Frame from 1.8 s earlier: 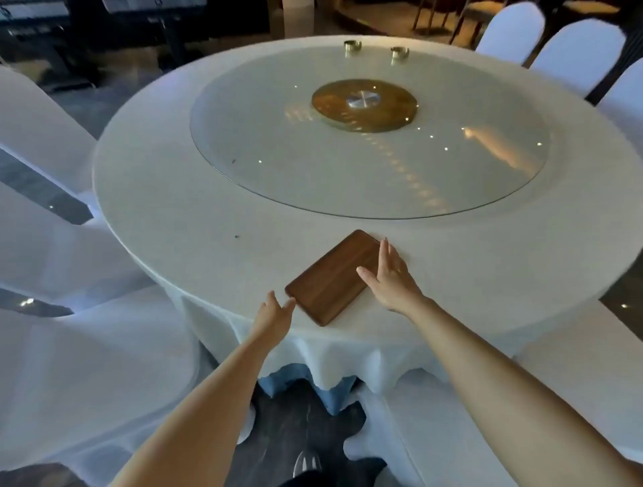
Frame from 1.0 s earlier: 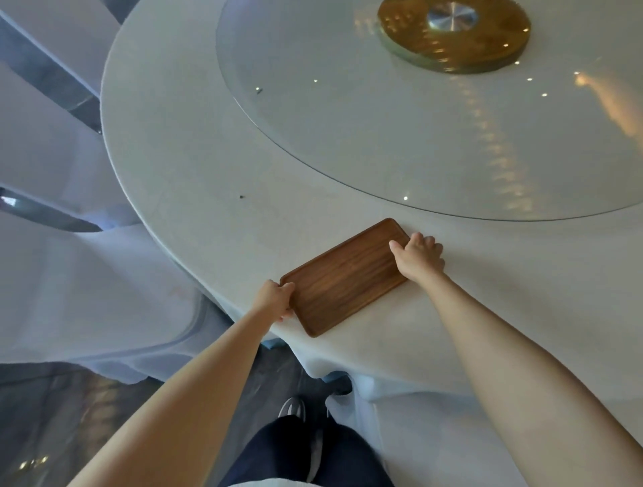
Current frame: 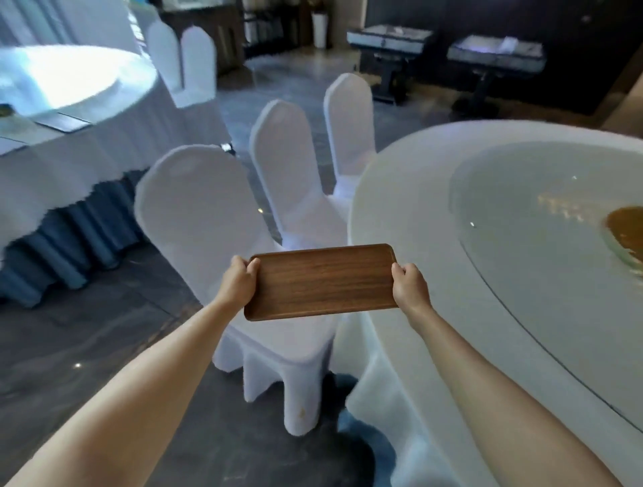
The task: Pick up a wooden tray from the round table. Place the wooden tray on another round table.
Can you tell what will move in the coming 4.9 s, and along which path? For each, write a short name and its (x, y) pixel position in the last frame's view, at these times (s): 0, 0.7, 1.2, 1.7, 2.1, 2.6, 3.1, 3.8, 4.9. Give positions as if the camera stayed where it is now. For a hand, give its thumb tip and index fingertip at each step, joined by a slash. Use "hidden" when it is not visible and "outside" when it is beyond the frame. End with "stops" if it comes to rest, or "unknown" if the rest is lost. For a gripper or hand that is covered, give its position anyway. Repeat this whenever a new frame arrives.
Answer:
rectangular wooden tray: (321, 282) outside outside outside outside outside outside (0, 147) (12, 145)
left hand: (255, 257)/(253, 272) outside outside outside outside outside outside outside outside
right hand: (396, 262)/(396, 279) (57, 156)/(53, 169) (9, 114)/(6, 120) outside (5, 131)/(5, 132) (9, 145)/(7, 143) (13, 147)/(13, 152) (24, 139)/(30, 150) (42, 118)/(48, 126)

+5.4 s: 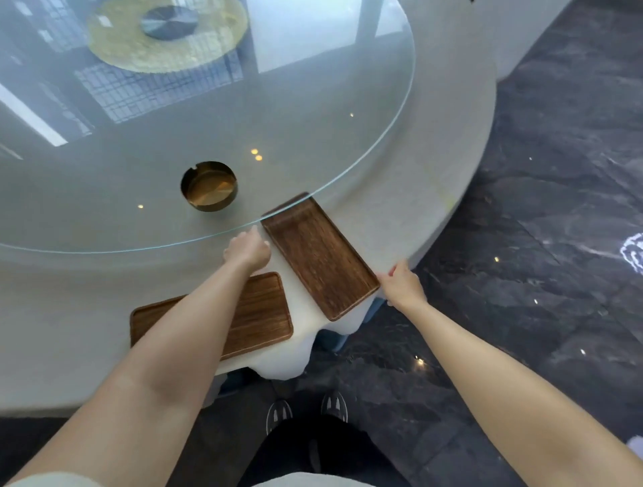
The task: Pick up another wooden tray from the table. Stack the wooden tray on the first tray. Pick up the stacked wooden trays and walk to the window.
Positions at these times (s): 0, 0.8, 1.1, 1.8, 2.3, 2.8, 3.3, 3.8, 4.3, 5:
dark rectangular wooden tray: (320, 256) (324, 259) (362, 273) (286, 257) (211, 318) (215, 321) (215, 322) (217, 321) (287, 275) outside
left hand: (264, 239)/(251, 229) (275, 236)/(261, 229) (308, 243)/(288, 243) (212, 247)/(194, 288) (136, 338)/(132, 375) (141, 340)/(136, 379) (140, 329)/(139, 355) (151, 318)/(150, 340) (228, 249)/(214, 271) (595, 117)/(566, 138)
right hand: (374, 267)/(386, 273) (384, 282)/(376, 291) (431, 290)/(421, 299) (359, 229)/(352, 246) (272, 264)/(277, 282) (276, 272)/(286, 276) (278, 280)/(285, 306) (279, 288)/(281, 309) (357, 265)/(357, 280) outside

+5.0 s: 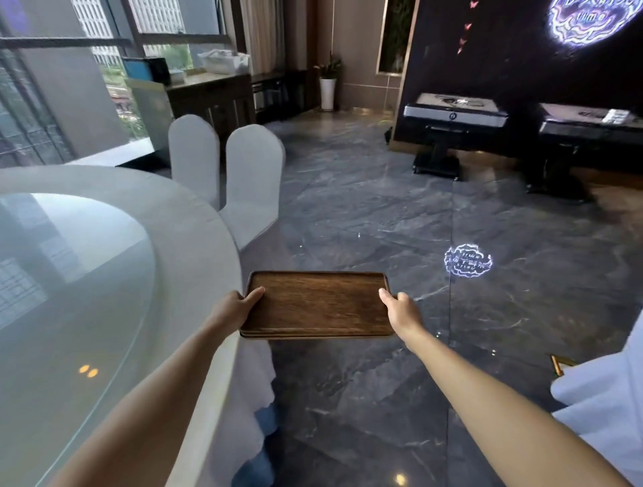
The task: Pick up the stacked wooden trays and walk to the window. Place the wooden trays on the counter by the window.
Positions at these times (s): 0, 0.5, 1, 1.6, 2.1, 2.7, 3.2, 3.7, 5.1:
dark rectangular wooden tray: (318, 303) (360, 196) (375, 139) (360, 109) (343, 92) (318, 82) (291, 75) (260, 73) (195, 73)
left hand: (263, 286)/(249, 313) (326, 186)/(318, 198) (351, 130)/(345, 139) (341, 104)/(339, 110) (327, 89)/(327, 93) (306, 80)/(307, 85) (279, 74)/(280, 77) (251, 71)/(251, 76) (187, 72)/(190, 73)
right hand: (382, 287)/(383, 308) (402, 190)/(405, 201) (404, 135)/(406, 143) (378, 104)/(380, 110) (358, 89)/(361, 91) (329, 78)/(333, 80) (300, 72)/(303, 74) (268, 70)/(270, 72) (200, 69)/(203, 74)

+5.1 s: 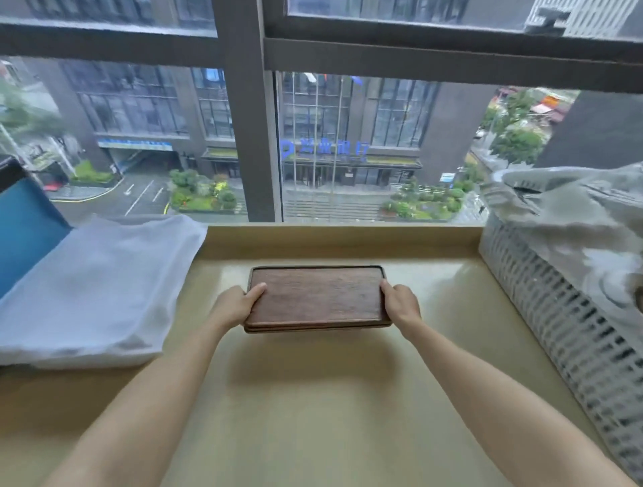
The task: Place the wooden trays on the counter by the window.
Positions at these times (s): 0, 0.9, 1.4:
dark rectangular wooden tray: (318, 297) (324, 263) (324, 260)
left hand: (262, 283)/(249, 308) (280, 247)/(266, 260) (278, 238)/(266, 253)
right hand: (385, 281)/(384, 301) (377, 246)/(381, 260) (370, 240)/(382, 250)

